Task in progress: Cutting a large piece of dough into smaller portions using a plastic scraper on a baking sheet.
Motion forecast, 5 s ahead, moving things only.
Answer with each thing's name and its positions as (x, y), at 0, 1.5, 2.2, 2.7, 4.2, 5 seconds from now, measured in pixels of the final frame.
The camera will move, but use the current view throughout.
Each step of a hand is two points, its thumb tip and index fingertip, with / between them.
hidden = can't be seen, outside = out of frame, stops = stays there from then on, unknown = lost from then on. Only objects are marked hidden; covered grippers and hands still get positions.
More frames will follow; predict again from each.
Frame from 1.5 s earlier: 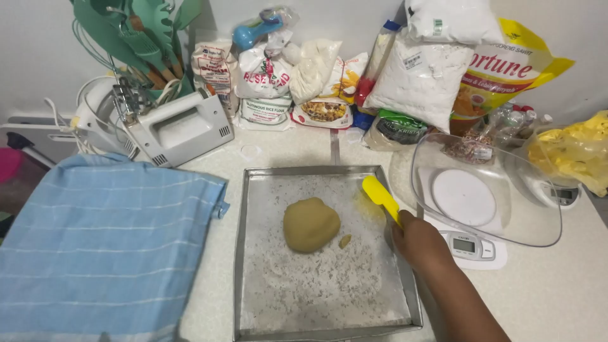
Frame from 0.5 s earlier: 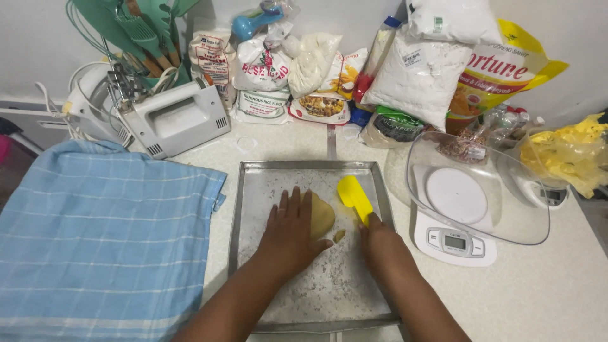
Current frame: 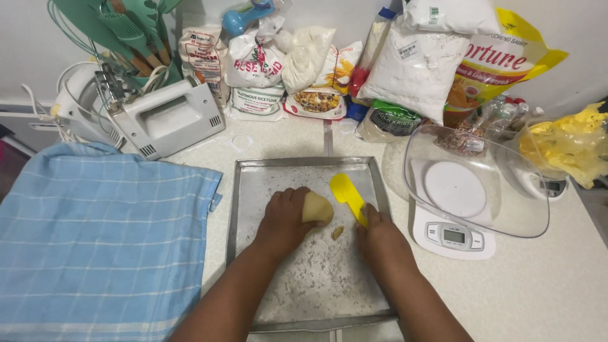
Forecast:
large lump of dough: (307, 209) (341, 240) (320, 246) (320, 230) (291, 217) (286, 216)
tiny dough scrap: (337, 232) (337, 232) (337, 232) (337, 232) (337, 232) (321, 209)
left hand: (322, 227)/(308, 193) (346, 245)/(335, 212) (316, 220)/(317, 219) (317, 248)/(312, 222) (320, 218)/(318, 198) (292, 193)/(305, 184)
right hand: (361, 226)/(368, 205) (363, 193)/(354, 217) (319, 264)/(327, 200) (331, 209)/(338, 208) (387, 240)/(380, 221) (323, 212)/(322, 207)

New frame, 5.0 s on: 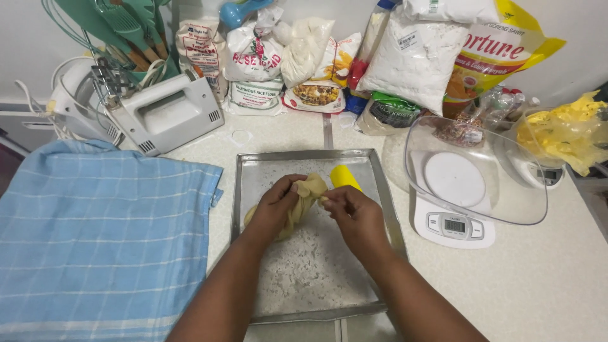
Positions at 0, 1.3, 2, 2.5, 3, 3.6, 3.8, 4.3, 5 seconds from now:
yellow plastic spatula: (347, 180) (344, 186) (365, 188) (378, 198) (364, 208) (340, 217) (337, 217) (329, 207) (336, 216)
large lump of dough: (289, 209) (287, 220) (286, 222) (286, 222) (281, 224) (278, 224) stops
left hand: (294, 186)/(307, 177) (337, 214)/(332, 199) (347, 230)/(343, 202) (332, 224)/(339, 214) (338, 222)/(333, 211) (323, 224)/(327, 215) (320, 228)/(326, 213) (324, 227)/(327, 219) (335, 222)/(328, 216)
right hand: (326, 203)/(325, 199) (363, 215)/(368, 208) (378, 216)/(384, 199) (379, 222)/(378, 215) (370, 226)/(370, 223) (355, 247)/(350, 237) (350, 245)/(345, 236) (341, 236)/(337, 224) (344, 240)/(339, 231)

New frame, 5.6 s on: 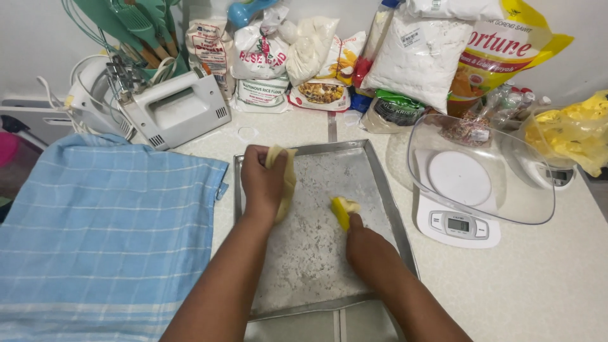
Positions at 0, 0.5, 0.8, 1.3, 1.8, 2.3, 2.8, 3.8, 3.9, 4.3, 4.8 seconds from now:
yellow plastic spatula: (341, 215) (391, 190) (387, 199) (393, 187) (371, 184) (364, 177) (356, 187) (327, 199) (324, 194) (339, 212) (327, 181)
short strip of dough: (351, 206) (351, 206) (345, 202) (350, 208) (340, 207) (335, 202) (328, 204) (325, 207) stops
left hand: (283, 154)/(275, 156) (331, 200)/(340, 182) (354, 216)/(347, 200) (355, 211)/(351, 203) (346, 216)/(337, 187) (329, 204)/(330, 200) (323, 214)/(320, 202) (324, 211)/(320, 208) stops
right hand: (356, 237)/(352, 224) (388, 204)/(384, 194) (365, 221)/(372, 195) (352, 215)/(359, 200) (341, 219)/(346, 189) (348, 202)/(351, 187) (359, 203)/(358, 208) (340, 220)/(341, 218) (337, 218)/(338, 216) (356, 239)/(357, 231) (336, 206)/(339, 192)

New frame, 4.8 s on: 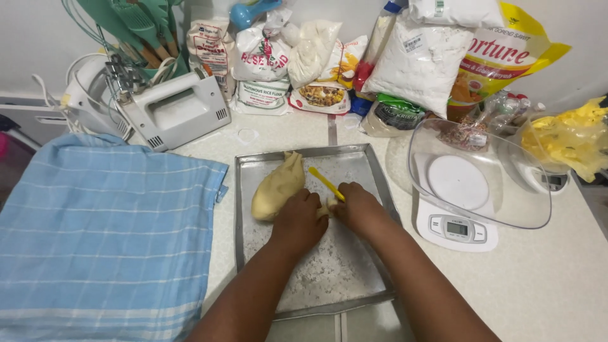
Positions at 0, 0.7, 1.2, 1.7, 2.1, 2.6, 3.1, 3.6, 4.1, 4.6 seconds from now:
yellow plastic spatula: (327, 184) (467, 142) (499, 139) (488, 140) (480, 142) (368, 176) (327, 208) (327, 209) (353, 195) (345, 166)
small dough piece: (333, 202) (454, 178) stops
right hand: (336, 209)/(339, 195) (463, 169)/(469, 167) (493, 161)/(499, 173) (485, 161)/(487, 171) (478, 163)/(483, 173) (389, 198)/(387, 189) (352, 227)/(346, 225) (352, 224)/(344, 217) (362, 217)/(366, 208) (354, 189)/(358, 174)

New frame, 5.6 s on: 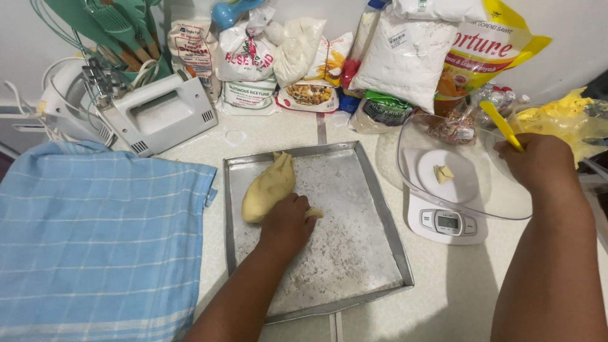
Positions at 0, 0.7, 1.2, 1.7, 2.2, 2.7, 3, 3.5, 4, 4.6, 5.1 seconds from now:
yellow plastic spatula: (501, 124) (479, 131) (468, 137) (450, 149) (443, 152) (346, 137) (337, 134) (331, 167) (315, 212) (312, 217) (304, 207)
small dough piece: (442, 176) (442, 176) (442, 176) (443, 174) (399, 169) (351, 163) (343, 156) stops
left hand: (313, 217)/(307, 212) (313, 216)/(307, 212) (314, 216)/(307, 213) (313, 217)/(306, 213) (315, 217)/(307, 213) (312, 219)/(306, 213) (309, 219)/(308, 214) (297, 214)/(300, 205) (308, 219)/(302, 219) stops
right hand: (498, 146)/(504, 151) (482, 148)/(487, 155) (471, 155)/(479, 158) (448, 166)/(461, 169) (438, 161)/(443, 158) (356, 166)/(353, 156) (346, 157)/(345, 148) (342, 192)/(345, 179) (327, 235)/(331, 232) (332, 245)/(329, 230) (320, 232)/(321, 222)

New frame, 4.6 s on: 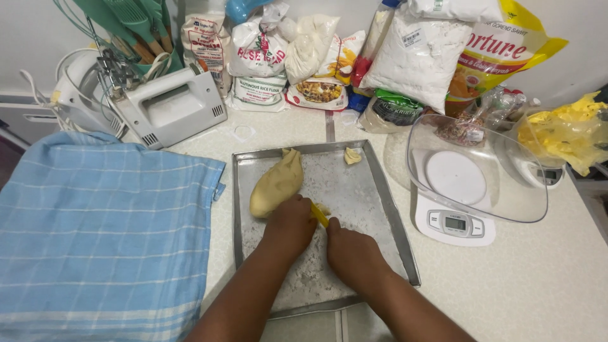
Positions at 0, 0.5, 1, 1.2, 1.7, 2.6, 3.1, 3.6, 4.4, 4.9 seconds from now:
yellow plastic spatula: (319, 215) (311, 204) (338, 233) (358, 191) (350, 179) (465, 151) (506, 138) (491, 142) (458, 147) (337, 134)
short strip of dough: hidden hidden (310, 210) (319, 206) (328, 199) (324, 212) (324, 209) (323, 202) (318, 192) (318, 192)
small dough piece: hidden hidden (322, 213) (323, 216) (326, 219) (455, 180) (459, 181) (459, 181) (457, 177) (342, 161)
left hand: (313, 219)/(309, 219) (313, 220)/(305, 215) (312, 215)/(306, 210) (322, 205)/(318, 192) (344, 197)/(332, 194) (320, 221)/(323, 210) (326, 214)/(324, 206) (331, 207)/(328, 192) (319, 193)/(319, 183) (312, 190)/(316, 176)
right hand: (339, 243)/(335, 228) (327, 230)/(328, 220) (364, 257)/(361, 247) (356, 224)/(366, 223) (333, 212)/(352, 206) (456, 182)/(474, 175) (497, 164)/(509, 171) (485, 166)/(499, 172) (454, 176)/(466, 175) (347, 165)/(347, 156)

